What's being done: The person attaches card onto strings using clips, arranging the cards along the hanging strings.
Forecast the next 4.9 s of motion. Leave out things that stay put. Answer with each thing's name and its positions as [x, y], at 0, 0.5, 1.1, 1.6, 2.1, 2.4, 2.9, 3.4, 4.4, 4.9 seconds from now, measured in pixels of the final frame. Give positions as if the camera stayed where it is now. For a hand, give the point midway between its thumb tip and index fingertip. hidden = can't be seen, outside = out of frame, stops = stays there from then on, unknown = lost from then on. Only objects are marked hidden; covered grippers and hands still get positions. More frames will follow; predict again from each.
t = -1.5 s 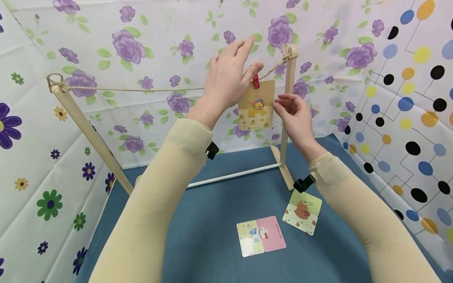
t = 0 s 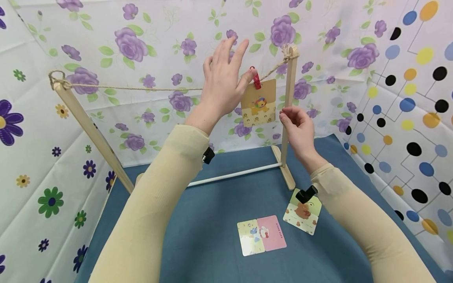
left hand: [249, 57] [245, 64] [240, 73] [237, 82] [236, 94] [235, 103] [232, 122] [227, 141] [203, 177] [185, 186]
right hand: [277, 113] [277, 117] [276, 121] [277, 125] [276, 134] [277, 142] [278, 153] [282, 162] [283, 180] [286, 186]

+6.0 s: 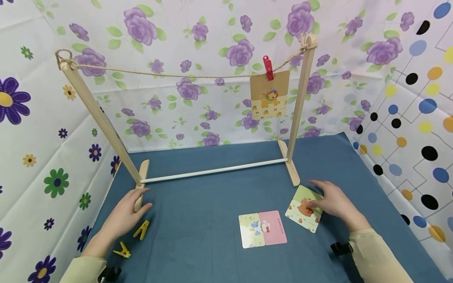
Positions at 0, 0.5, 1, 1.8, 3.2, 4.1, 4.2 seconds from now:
yellow clothespin: [142, 230] [142, 230] [144, 229] [142, 228] [140, 226] [139, 215] [140, 215]
left hand: [151, 195] [152, 219] [150, 230] [147, 227] [144, 226] [143, 215] [143, 214]
right hand: [302, 191] [304, 195] [305, 199] stops

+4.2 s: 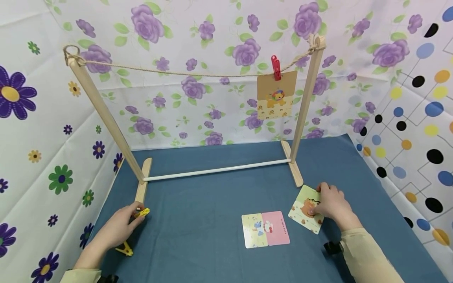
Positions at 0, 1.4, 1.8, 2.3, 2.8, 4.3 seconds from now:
green card with brown bear: [307, 209] [310, 207] [310, 205] [310, 204] [307, 203] [296, 190]
yellow clothespin: [143, 213] [151, 207] [152, 207] [151, 208] [153, 206] [164, 203]
left hand: [146, 212] [152, 208] [153, 207] [153, 206] [154, 206] [162, 202]
right hand: [309, 200] [314, 194] [314, 192] [311, 193] [308, 196] [299, 188]

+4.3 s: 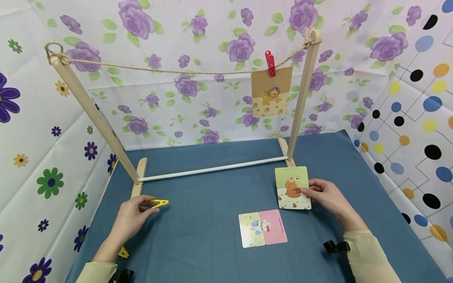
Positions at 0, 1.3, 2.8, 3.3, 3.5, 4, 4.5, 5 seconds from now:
green card with brown bear: [293, 188] [270, 177] [253, 155] [249, 147] [247, 142] [243, 135] [240, 129] [235, 126]
yellow clothespin: [159, 204] [179, 184] [197, 144] [200, 133] [203, 126] [211, 112] [212, 104] [211, 92]
left hand: [157, 202] [176, 185] [193, 147] [196, 137] [198, 130] [204, 116] [206, 107] [205, 95]
right hand: [297, 186] [275, 176] [260, 158] [255, 149] [253, 145] [249, 137] [246, 131] [241, 128]

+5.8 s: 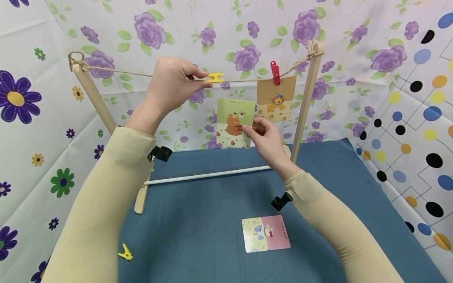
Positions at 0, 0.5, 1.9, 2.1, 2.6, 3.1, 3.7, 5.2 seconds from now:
green card with brown bear: [235, 123] [233, 121] [234, 120] [233, 119] [232, 117] [230, 115] [229, 114] [226, 112]
yellow clothespin: [214, 78] [215, 81] [218, 87] [218, 88] [222, 88] [222, 90] [222, 89] [223, 85]
left hand: [208, 81] [210, 84] [214, 86] [215, 86] [218, 86] [219, 88] [219, 90] [224, 81]
right hand: [242, 126] [240, 125] [240, 123] [240, 123] [239, 120] [237, 120] [235, 120] [246, 136]

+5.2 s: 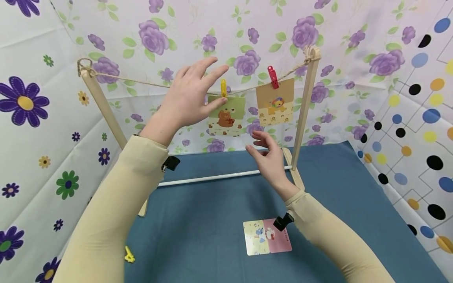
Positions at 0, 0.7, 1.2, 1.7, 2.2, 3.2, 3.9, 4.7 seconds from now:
right hand: [246, 139] [246, 141] [244, 144] [245, 153] [251, 165] [262, 196] [269, 204] [271, 212]

